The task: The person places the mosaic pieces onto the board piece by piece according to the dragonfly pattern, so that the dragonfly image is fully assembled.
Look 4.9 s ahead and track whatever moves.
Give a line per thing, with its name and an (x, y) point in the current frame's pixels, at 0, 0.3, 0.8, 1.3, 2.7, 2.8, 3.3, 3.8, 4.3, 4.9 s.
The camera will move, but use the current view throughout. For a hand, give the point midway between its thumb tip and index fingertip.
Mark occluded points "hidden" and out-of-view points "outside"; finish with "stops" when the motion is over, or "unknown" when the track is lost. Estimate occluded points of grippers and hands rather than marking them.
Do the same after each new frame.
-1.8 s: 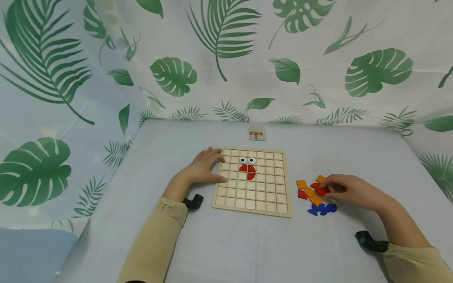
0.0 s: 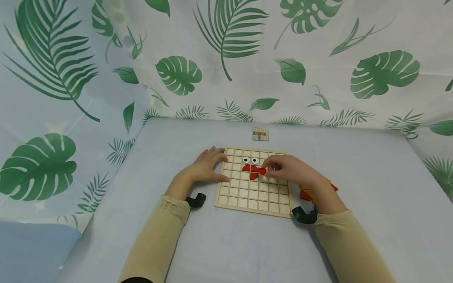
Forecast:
red quarter-circle mosaic piece: (262, 171) (255, 172) (247, 173) stops
right hand: (271, 172) (264, 172) (256, 175) (254, 176) (268, 165) (275, 164) (317, 170) (331, 177) (329, 178) (326, 179)

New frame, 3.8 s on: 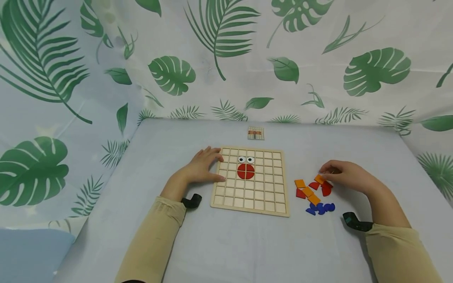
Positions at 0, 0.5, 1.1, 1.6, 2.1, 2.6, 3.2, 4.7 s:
orange square mosaic piece: (320, 180) (319, 180) (318, 176) (319, 174) (320, 173) (301, 166) (262, 161) (233, 166)
right hand: (326, 175) (324, 175) (322, 177) (322, 175) (324, 174) (306, 167) (269, 161) (238, 165)

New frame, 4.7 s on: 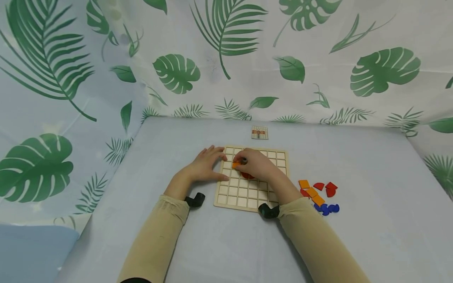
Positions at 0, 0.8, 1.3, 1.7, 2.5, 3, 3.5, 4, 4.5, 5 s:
right hand: (242, 164) (242, 165) (254, 158) (283, 160) (332, 173) (337, 182) (337, 185) (327, 188) (327, 187) (323, 182)

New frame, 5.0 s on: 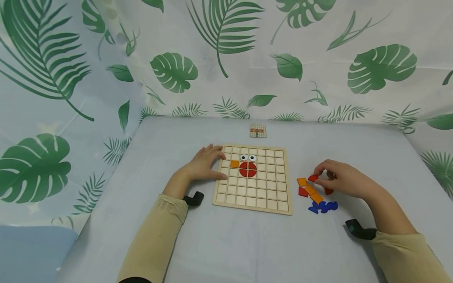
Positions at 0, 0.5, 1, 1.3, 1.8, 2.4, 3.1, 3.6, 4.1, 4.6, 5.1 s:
red quarter-circle mosaic piece: (313, 178) (291, 166) (254, 161) (236, 161) (227, 161) stops
right hand: (321, 180) (300, 167) (262, 161) (245, 161) (234, 162) (234, 163) (236, 161) (265, 154) (305, 171) (310, 181) (309, 180)

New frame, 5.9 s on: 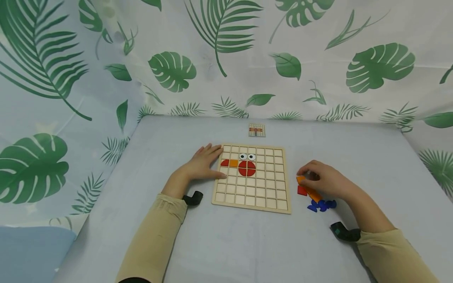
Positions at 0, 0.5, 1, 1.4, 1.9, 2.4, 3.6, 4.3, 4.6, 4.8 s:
orange square mosaic piece: (301, 179) (301, 178) (300, 174) (288, 165) (264, 162) (242, 166) (233, 171) stops
right hand: (307, 179) (307, 178) (306, 175) (295, 167) (270, 164) (248, 166) (239, 171) (239, 171) (242, 170) (251, 169)

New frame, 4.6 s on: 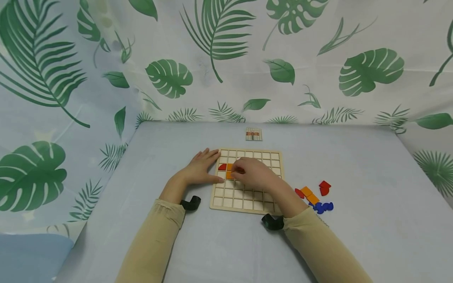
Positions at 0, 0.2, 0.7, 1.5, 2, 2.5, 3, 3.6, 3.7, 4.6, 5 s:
red quarter-circle mosaic piece: (299, 193) (299, 193) (299, 193) (299, 193) (296, 190) (294, 187) (288, 180) (267, 173) (263, 172) (231, 169) (226, 172)
right hand: (239, 174) (248, 173) (288, 176) (298, 191) (299, 190) (298, 188) (294, 179) (275, 174) (272, 172) (239, 168) (233, 170)

